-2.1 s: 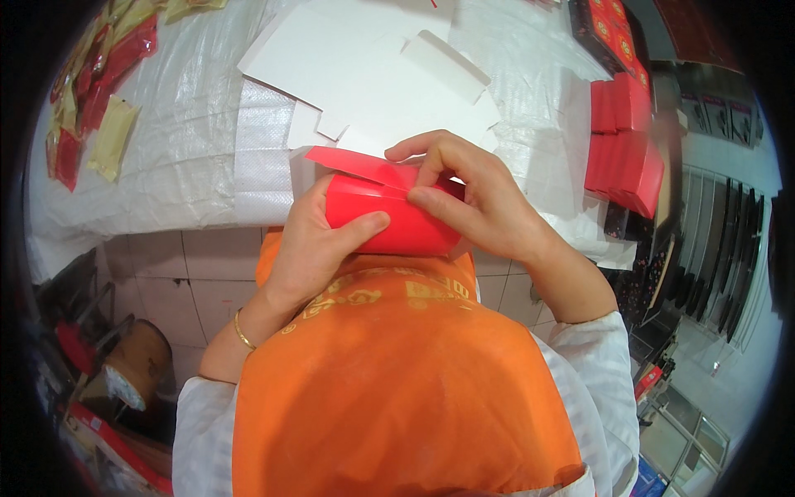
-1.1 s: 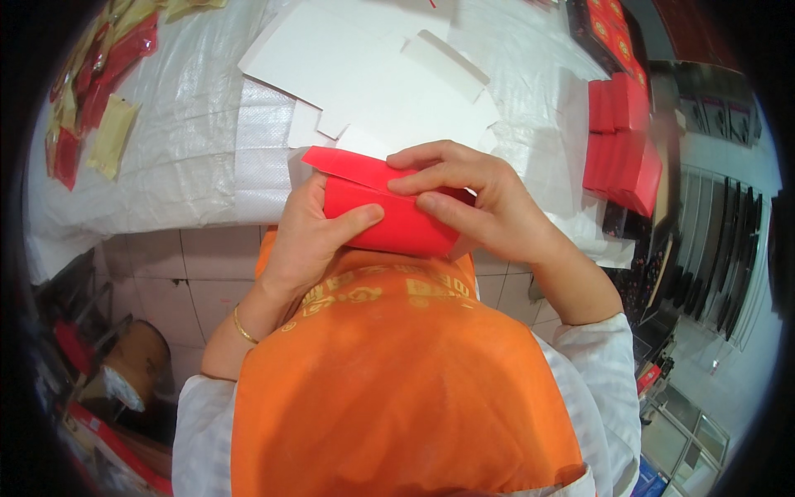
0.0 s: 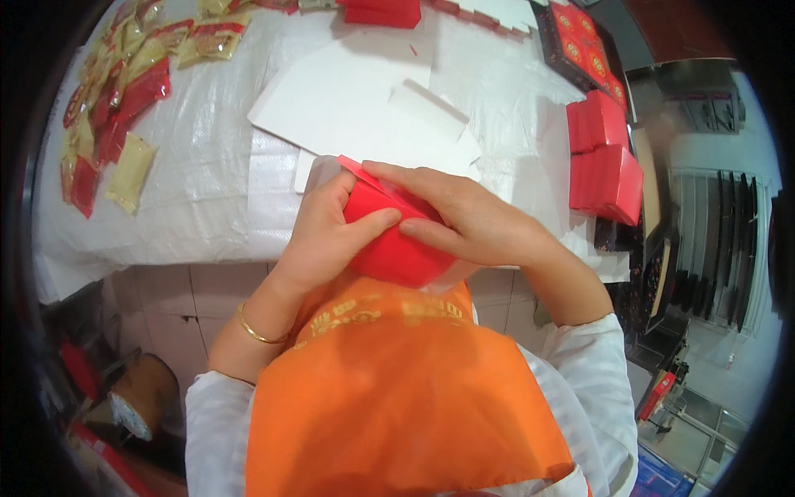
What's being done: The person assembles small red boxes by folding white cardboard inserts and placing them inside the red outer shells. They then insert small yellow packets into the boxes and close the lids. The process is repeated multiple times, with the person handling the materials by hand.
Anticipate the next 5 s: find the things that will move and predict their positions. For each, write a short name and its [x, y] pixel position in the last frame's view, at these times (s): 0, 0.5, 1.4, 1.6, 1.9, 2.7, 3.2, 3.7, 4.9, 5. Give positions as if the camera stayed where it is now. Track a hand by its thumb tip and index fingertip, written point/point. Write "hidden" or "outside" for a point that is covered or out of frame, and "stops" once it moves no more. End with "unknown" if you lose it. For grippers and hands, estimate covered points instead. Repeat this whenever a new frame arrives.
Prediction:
red cardboard box: [395, 234] [375, 189] [404, 267] [401, 271] [402, 276] [419, 271] [422, 276] [425, 272] [402, 276] [399, 276]
left hand: [386, 211]/[382, 175] [347, 194]/[295, 132] [335, 216]/[355, 205] [333, 217]/[352, 206] [340, 222]/[359, 209] [381, 207]/[405, 196] [386, 216]/[408, 212] [383, 242]/[402, 181] [372, 256]/[382, 177] [368, 255]/[380, 177]
right hand: [414, 224]/[381, 167] [426, 187]/[445, 120] [478, 214]/[448, 215] [459, 219]/[447, 211] [450, 231]/[451, 202] [458, 223]/[442, 204] [465, 237]/[432, 217] [473, 240]/[445, 220] [448, 244]/[383, 211] [444, 247]/[381, 213]

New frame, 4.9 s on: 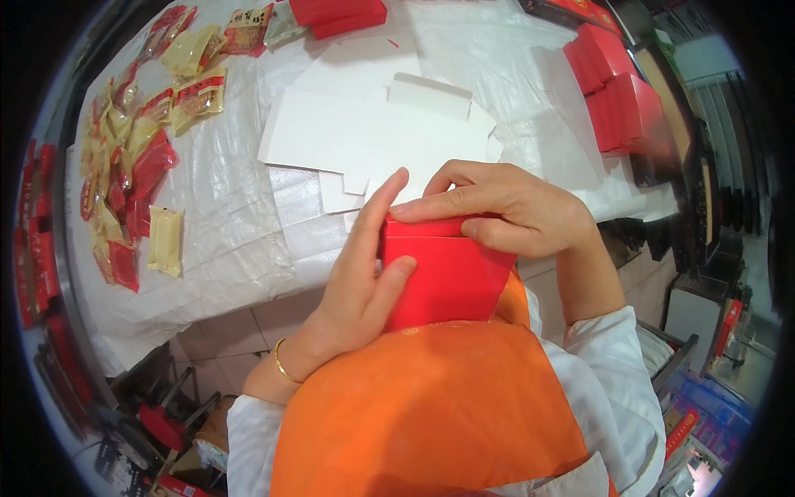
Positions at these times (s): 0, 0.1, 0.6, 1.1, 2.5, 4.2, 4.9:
red cardboard box: [442, 271] [439, 272] [436, 281] [416, 148] [394, 256] [248, 220] [441, 173]
yellow snack packet: [199, 99] [199, 99] [199, 99] [199, 99] [199, 99] [221, 96] [453, 113]
left hand: [408, 259]/[396, 180] [405, 259]/[395, 180] [389, 251]/[405, 214] [322, 208]/[313, 172] [362, 265]/[317, 210] [221, 237]/[180, 230] [420, 163]/[369, 108]
right hand: [480, 227]/[406, 214] [477, 232]/[405, 216] [475, 247]/[426, 224] [484, 122]/[464, 86] [431, 212]/[447, 144] [229, 113]/[239, 104] [475, 129]/[478, 93]

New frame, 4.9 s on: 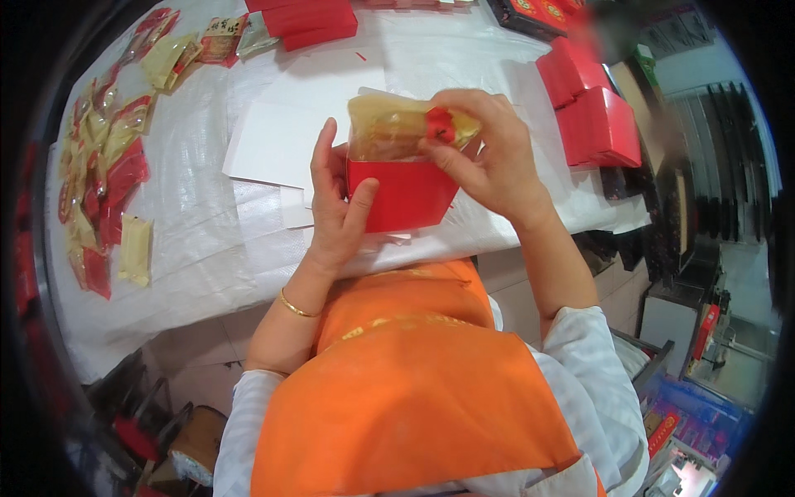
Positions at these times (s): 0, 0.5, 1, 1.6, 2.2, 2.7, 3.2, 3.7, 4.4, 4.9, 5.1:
red cardboard box: [397, 189] [397, 180] [397, 179] [410, 229] [425, 275] [403, 281] [407, 287] [410, 291] [414, 295] [403, 293] [403, 293]
yellow snack packet: [404, 129] [395, 160] [388, 161] [404, 202] hidden hidden hidden hidden hidden hidden hidden
left hand: [376, 179]/[328, 123] [366, 182]/[320, 138] [333, 168]/[341, 141] [357, 174]/[366, 153] [377, 245]/[383, 250] [341, 235]/[354, 245] [337, 248]/[318, 228] [341, 262]/[357, 234] [360, 268]/[378, 246] [361, 275]/[372, 233] [366, 275]/[375, 232]
right hand: [431, 145]/[433, 108] [478, 171]/[482, 145] [458, 136]/[438, 128] [458, 150]/[421, 153] [480, 230]/[451, 246] [451, 217]/[432, 199] [461, 225]/[414, 222] [468, 233]/[429, 228] [462, 257]/[430, 246] [431, 265]/[388, 249] [435, 262]/[388, 249]

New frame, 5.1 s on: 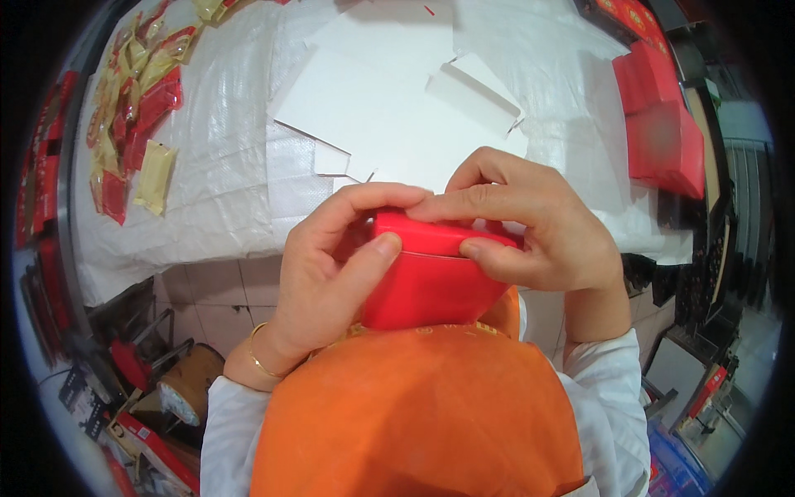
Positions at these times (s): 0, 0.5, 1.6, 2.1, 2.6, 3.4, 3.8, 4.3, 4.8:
red cardboard box: [435, 271] [439, 276] [447, 276] [444, 271] [446, 272] [427, 241] [621, 81] [659, 74] [666, 70]
left hand: [395, 239]/[417, 191] [393, 253]/[420, 194] [386, 254]/[400, 176] [382, 246]/[399, 188] [395, 246]/[412, 216] [396, 211]/[393, 180] [490, 122]/[460, 46] [457, 106]/[446, 62] [383, 199]/[358, 151]
right hand: [479, 243]/[428, 214] [486, 240]/[431, 218] [489, 235]/[420, 223] [499, 239]/[464, 220] [500, 247]/[472, 222] [463, 237]/[490, 181] [649, 118]/[653, 103] [674, 89]/[672, 87] [529, 125]/[532, 97]

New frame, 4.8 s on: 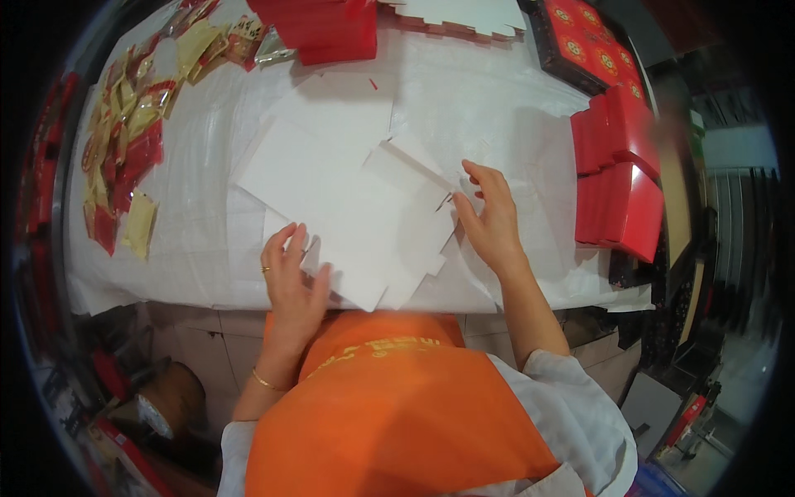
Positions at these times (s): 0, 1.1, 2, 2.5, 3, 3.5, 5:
red and white cardboard box blank: [354, 211] [348, 206] [330, 196] [330, 194] [318, 177] [333, 189] [357, 181]
left hand: [322, 267]/[301, 227] [306, 274]/[315, 240] [298, 261]/[309, 242] [298, 263]/[310, 244] [271, 242]/[275, 205] [311, 253]/[318, 243] [274, 259]/[268, 203]
right hand: [460, 199]/[464, 171] [426, 201]/[429, 173] [340, 296]/[342, 260] [338, 281]/[340, 259] [378, 248]/[356, 242] [392, 280]/[376, 267] [448, 163]/[453, 143]

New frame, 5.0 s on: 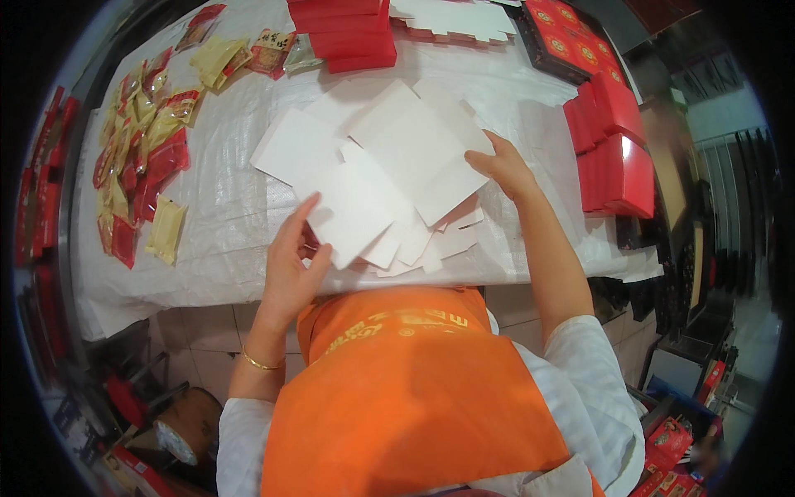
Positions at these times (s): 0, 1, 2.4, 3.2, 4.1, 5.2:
red and white cardboard box blank: [391, 174] [417, 232] [401, 253] [400, 253] stops
left hand: [321, 248]/[314, 195] [414, 316]/[419, 310] [392, 252]/[392, 248] [384, 252]/[384, 233] [391, 251]/[386, 232] [383, 245]/[380, 229]
right hand: [468, 154]/[467, 138] [433, 158]/[443, 172] [430, 230]/[398, 201] [438, 244]/[420, 236] [422, 222]/[403, 214] [415, 221]/[401, 215]

